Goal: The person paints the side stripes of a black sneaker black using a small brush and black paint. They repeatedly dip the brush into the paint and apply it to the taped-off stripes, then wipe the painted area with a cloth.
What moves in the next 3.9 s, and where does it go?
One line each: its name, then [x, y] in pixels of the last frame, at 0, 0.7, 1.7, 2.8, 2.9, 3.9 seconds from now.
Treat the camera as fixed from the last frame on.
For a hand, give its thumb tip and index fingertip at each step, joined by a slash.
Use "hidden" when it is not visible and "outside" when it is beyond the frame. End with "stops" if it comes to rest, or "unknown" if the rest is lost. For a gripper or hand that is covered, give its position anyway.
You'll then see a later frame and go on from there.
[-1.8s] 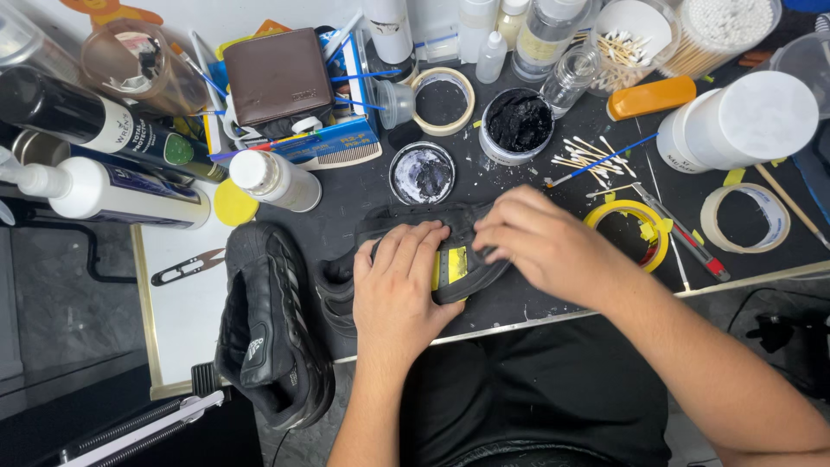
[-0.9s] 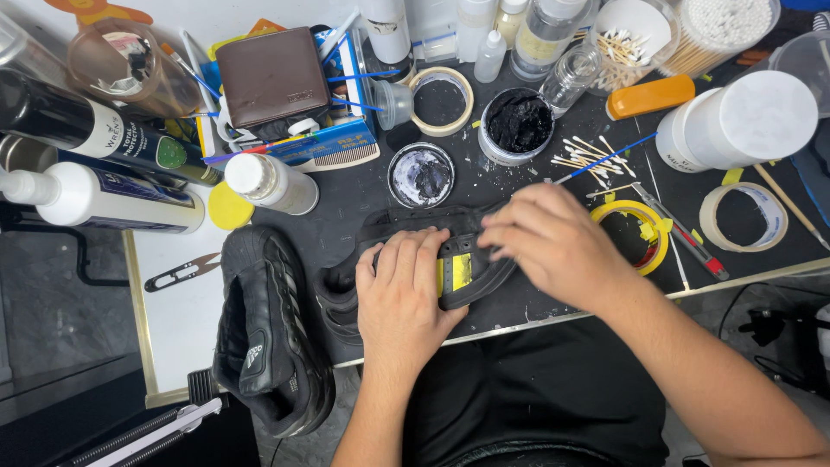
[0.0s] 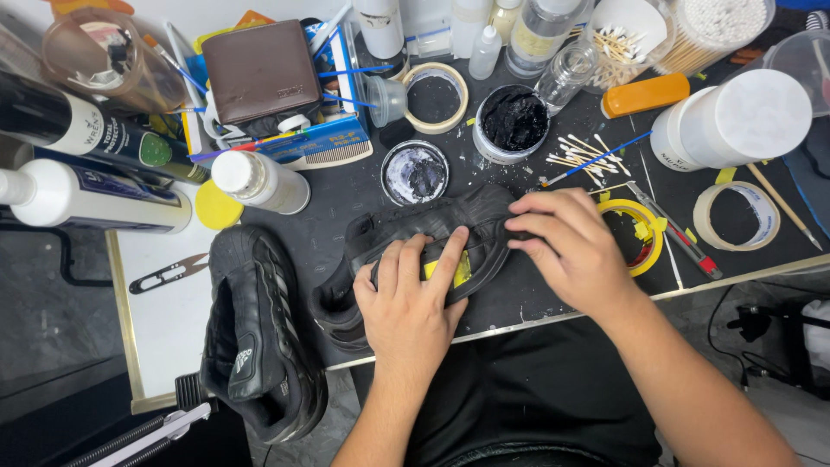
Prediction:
small blue paintbrush: [598, 157] [596, 162] [591, 127] [576, 242] stops
small black applicator pad: [521, 230] [538, 239] [538, 239] hidden hidden hidden
right hand: [515, 244]/[516, 221] [575, 180]/[575, 167] [562, 128]/[545, 120] [550, 246]/[530, 241] [548, 247]/[528, 242] [543, 249]/[525, 246]

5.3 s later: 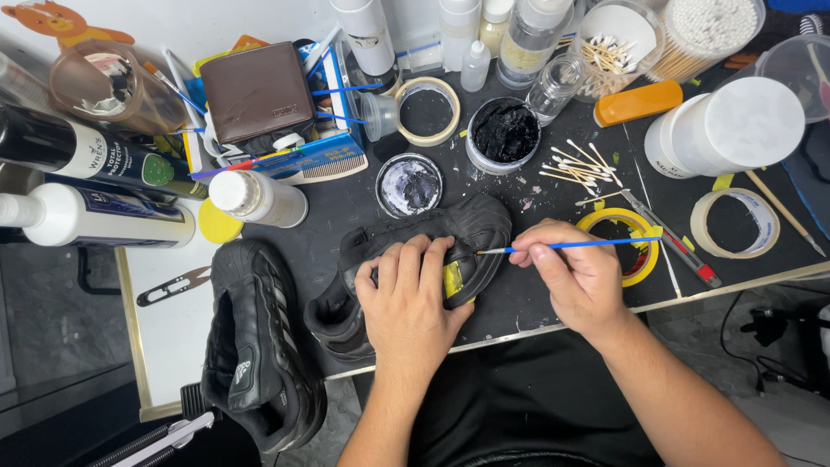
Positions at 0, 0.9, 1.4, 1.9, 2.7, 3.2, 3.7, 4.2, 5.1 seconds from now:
small blue paintbrush: [568, 245] [539, 270] [537, 260] [582, 253] [498, 341] [514, 331] [581, 218] [573, 223] [573, 223]
small black applicator pad: [527, 256] [527, 256] [527, 256] [527, 256] [527, 256] [527, 256] [527, 256] [527, 256] [471, 287]
left hand: [465, 301]/[444, 240] [467, 301]/[444, 239] [468, 306]/[444, 241] [450, 321]/[428, 242] [443, 326]/[405, 248] [441, 326]/[404, 248] [441, 322]/[421, 251] [456, 323]/[447, 244] [453, 326]/[447, 250]
right hand: [535, 244]/[519, 245] [508, 271]/[498, 263] [508, 262]/[499, 256] [554, 254]/[538, 247] [486, 322]/[477, 310] [500, 317]/[489, 307] [623, 214]/[586, 183] [520, 284]/[522, 261] [482, 305]/[472, 281]

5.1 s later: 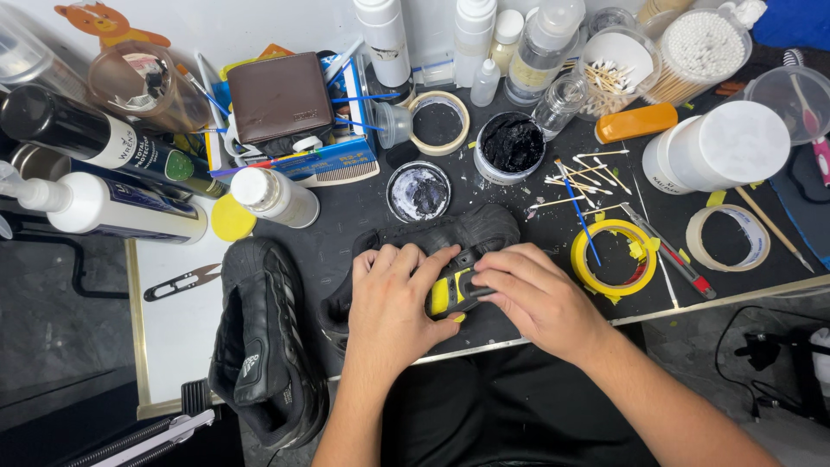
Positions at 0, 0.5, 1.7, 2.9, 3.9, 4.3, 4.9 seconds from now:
small black applicator pad: [477, 287] [489, 260] [488, 268] [498, 287] [488, 266] [480, 269] [530, 251]
left hand: [459, 325]/[455, 250] [455, 325]/[453, 248] [453, 324]/[450, 242] [456, 322]/[456, 247] [455, 325]/[447, 250] [455, 322]/[445, 249] [454, 317]/[428, 251]
right hand: [488, 304]/[479, 279] [499, 266]/[490, 248] [502, 274]/[491, 255] [489, 290]/[501, 276] [493, 276]/[489, 251] [491, 284]/[482, 258] [534, 255]/[532, 235]

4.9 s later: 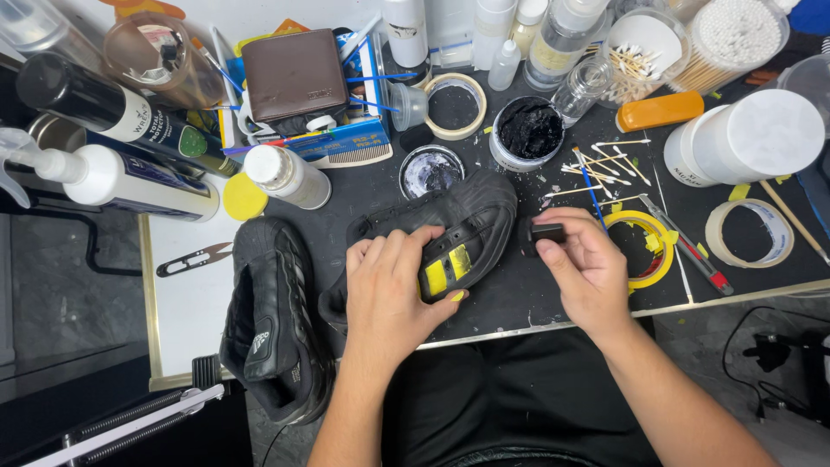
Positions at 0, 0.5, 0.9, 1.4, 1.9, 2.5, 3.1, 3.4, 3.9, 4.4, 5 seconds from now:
black sneaker with yellow tape: [428, 249] [429, 257] [439, 249] [453, 264] [453, 264] [453, 264] [446, 246] [437, 253] [430, 252] [408, 257] [416, 252]
small blue paintbrush: [590, 192] [590, 192] [590, 192] [590, 192] hidden hidden [595, 191] [607, 184] [597, 127] [574, 132] [599, 124]
small black applicator pad: [541, 235] [555, 228] [542, 229] [531, 239] [566, 136] [540, 131] [506, 255] stops
left hand: [459, 300]/[436, 232] [457, 308]/[424, 266] [463, 286]/[440, 239] [433, 298]/[423, 298] [354, 339]/[383, 305] [372, 273]/[360, 253] [430, 275]/[431, 246] [418, 248]/[419, 232] [425, 248]/[414, 217] [449, 303]/[412, 219] [447, 297]/[408, 213]
right hand: [543, 242]/[542, 221] [554, 235]/[565, 216] [544, 236]/[548, 214] [537, 248]/[536, 226] [569, 148]/[574, 121] [545, 143]/[547, 120] [589, 200]/[606, 184] [604, 186]/[595, 169] [579, 124]/[564, 114] [559, 125]/[548, 116] [584, 117]/[563, 109]

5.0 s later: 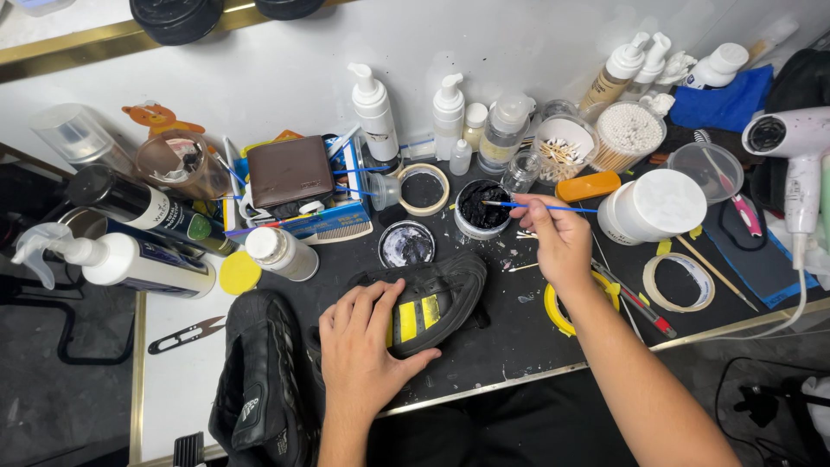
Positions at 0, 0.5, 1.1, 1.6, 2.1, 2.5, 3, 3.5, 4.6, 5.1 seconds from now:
black sneaker with yellow tape: [405, 311] [389, 315] [390, 313] [391, 313] [387, 312] [392, 314] [393, 313] [395, 314] [403, 307] [404, 308]
small blue paintbrush: [541, 206] [504, 297] [491, 303] [495, 302] [481, 331] [487, 306] [488, 299] [491, 298] [539, 216] [527, 220]
right hand: [533, 201]/[516, 196] [495, 298]/[482, 299] [474, 307]/[465, 309] [473, 306]/[464, 300] [463, 341]/[455, 334] [466, 311]/[459, 304] [466, 303]/[461, 298] [462, 303]/[459, 298] [525, 213]/[523, 210] [516, 218]/[515, 214]

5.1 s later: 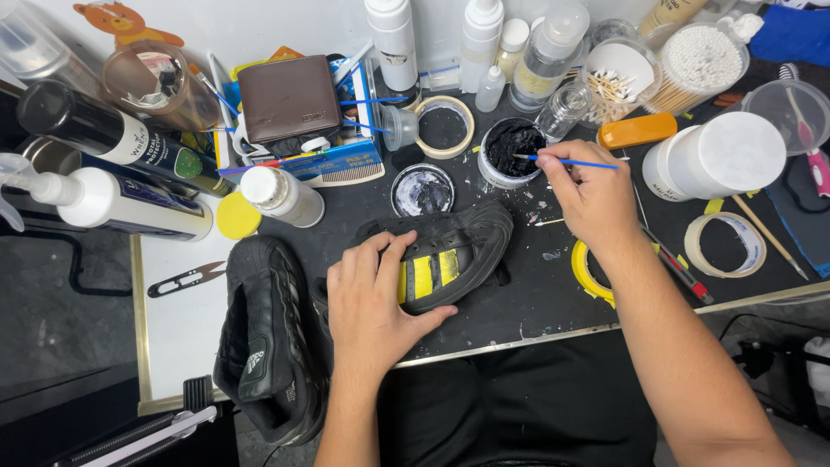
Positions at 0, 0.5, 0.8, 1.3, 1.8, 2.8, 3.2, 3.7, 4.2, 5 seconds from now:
small blue paintbrush: [565, 161] [518, 278] [517, 276] [512, 290] [509, 290] [504, 305] [525, 279] [524, 280] [522, 273] [566, 160]
right hand: [550, 158]/[549, 153] [489, 289]/[486, 281] [485, 282]/[481, 271] [483, 297]/[479, 285] [483, 295]/[480, 286] [475, 306]/[480, 296] [490, 283]/[491, 272] [489, 286]/[490, 275] [490, 280]/[491, 272] [544, 156]/[549, 157]

